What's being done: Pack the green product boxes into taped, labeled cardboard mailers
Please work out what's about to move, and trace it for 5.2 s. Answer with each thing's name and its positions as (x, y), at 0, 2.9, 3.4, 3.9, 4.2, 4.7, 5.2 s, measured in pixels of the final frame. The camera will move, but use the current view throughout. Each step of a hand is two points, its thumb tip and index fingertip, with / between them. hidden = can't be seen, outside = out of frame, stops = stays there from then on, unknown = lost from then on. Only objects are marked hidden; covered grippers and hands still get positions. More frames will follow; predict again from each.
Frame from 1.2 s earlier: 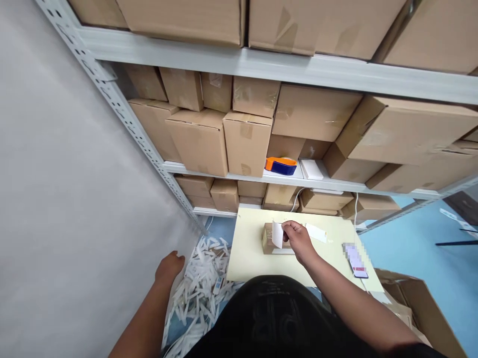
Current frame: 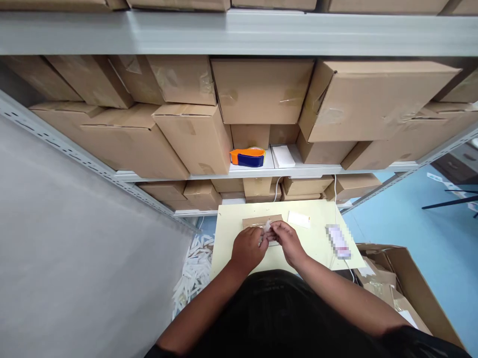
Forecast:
white shipping label: (267, 230) (365, 230) (410, 250) (384, 261) stops
small taped cardboard mailer: (263, 227) (370, 233) (415, 255) (384, 261) stops
left hand: (265, 236)/(265, 238) (390, 220)/(384, 217) outside/(469, 237) (439, 231)/(426, 235) (387, 219)/(379, 224) (296, 225)/(295, 227) outside
right hand: (275, 226)/(273, 229) (470, 275)/(437, 262) outside outside/(474, 287) (449, 264)/(428, 263) (350, 220)/(341, 225) (295, 255)/(291, 259)

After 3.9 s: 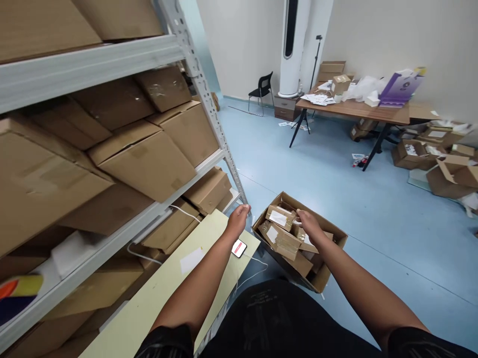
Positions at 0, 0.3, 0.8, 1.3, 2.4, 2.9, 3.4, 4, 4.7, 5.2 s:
left hand: (247, 204)/(251, 208) (204, 236)/(213, 237) (129, 335)/(147, 323) outside unknown
right hand: (298, 209)/(293, 213) (266, 222)/(264, 226) (196, 254)/(202, 257) outside/(170, 357) unknown

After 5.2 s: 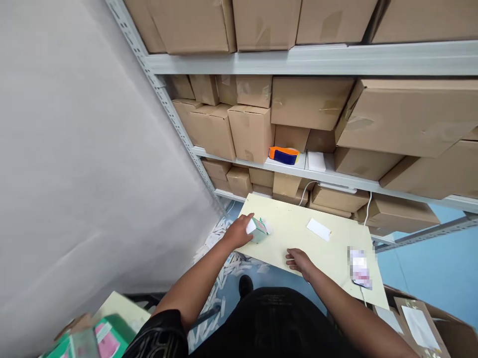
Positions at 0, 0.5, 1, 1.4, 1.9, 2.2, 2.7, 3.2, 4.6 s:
green product box: (258, 230) (267, 214) (265, 214) (261, 215) (262, 216) (263, 215) (261, 216) (262, 216) hidden
left hand: (251, 236)/(253, 215) (263, 223)/(272, 206) (258, 217)/(262, 207) (258, 220)/(257, 211) (259, 209)/(261, 205) (260, 214)/(263, 205) (260, 219)/(261, 213) (256, 214)/(261, 211) (251, 196)/(249, 186)
right hand: (286, 249)/(287, 253) (269, 229)/(277, 217) (266, 221)/(271, 210) (267, 212)/(264, 209) (261, 226)/(268, 207) (261, 223)/(269, 207) (262, 222)/(267, 208) (258, 222)/(265, 212) unknown

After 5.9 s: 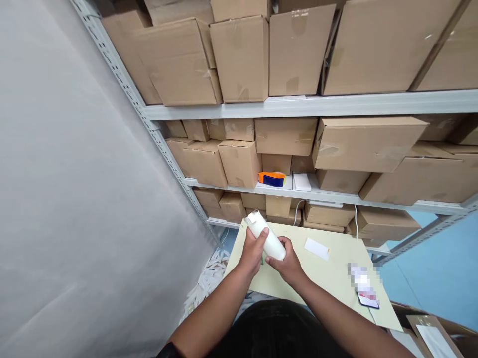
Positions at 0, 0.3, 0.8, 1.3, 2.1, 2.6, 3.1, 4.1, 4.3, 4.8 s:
green product box: hidden (231, 224) hidden hidden (254, 245) (256, 249) (259, 243) (260, 243) (262, 241) (267, 239)
white cylindrical bottle: (266, 237) (246, 246) (240, 250) (248, 249) (272, 237) (259, 234) (261, 242) hidden hidden hidden
left hand: (266, 228)/(261, 223) (247, 241)/(247, 232) (238, 246)/(241, 236) (248, 249)/(245, 238) (250, 242)/(245, 241) (248, 244)/(250, 248) (251, 247)/(252, 249) (257, 250)/(261, 243) (256, 247)/(261, 243) (263, 247)/(263, 241)
right hand: (268, 257)/(275, 242) (248, 265)/(252, 255) (237, 272)/(249, 260) (245, 268)/(257, 257) (277, 221)/(286, 216) (258, 230)/(264, 219) (263, 247)/(263, 239) (271, 253)/(269, 247) (316, 268)/(315, 266) (360, 281)/(364, 278)

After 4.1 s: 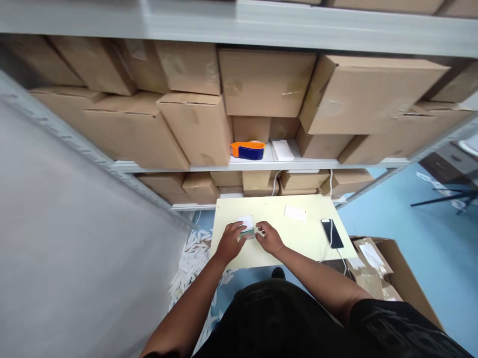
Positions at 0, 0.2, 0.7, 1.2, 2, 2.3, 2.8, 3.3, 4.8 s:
green product box: (247, 228) (249, 225) (253, 221) (255, 220) (254, 223) (250, 227) (248, 228) (248, 229) (229, 205)
left hand: (245, 236)/(248, 228) (244, 233)/(248, 227) (250, 231)/(249, 225) (254, 231)/(250, 225) (253, 230)/(251, 228) (251, 234)/(251, 230) (244, 235)/(245, 233) (244, 235)/(247, 233) (230, 217)/(228, 207)
right hand: (260, 234)/(256, 228) (303, 236)/(301, 233) (332, 232)/(334, 229) (336, 234)/(339, 229) (275, 233)/(273, 227) (256, 229)/(257, 228) (253, 232)/(255, 231) (254, 231)/(256, 233) (234, 218)/(235, 206)

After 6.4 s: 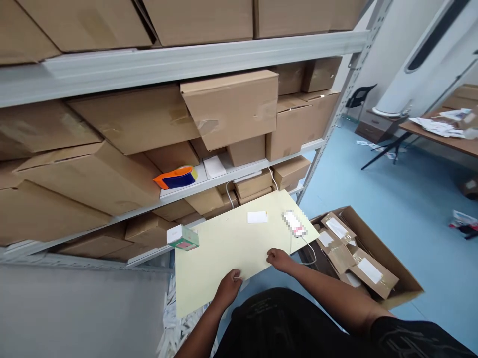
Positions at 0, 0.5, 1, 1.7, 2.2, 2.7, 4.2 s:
orange and blue tape dispenser: (176, 179) (176, 179) (175, 184) (253, 245) (253, 248) (261, 246) hidden
left hand: (241, 277)/(242, 272) (241, 302)/(241, 299) (216, 333)/(217, 333) (227, 323)/(229, 318) (214, 333)/(215, 325) (259, 356)/(253, 343) unknown
right hand: (270, 259)/(268, 257) (202, 191)/(199, 180) (185, 187)/(183, 180) (261, 251)/(259, 250) (262, 259)/(257, 247) (267, 276)/(264, 273) unknown

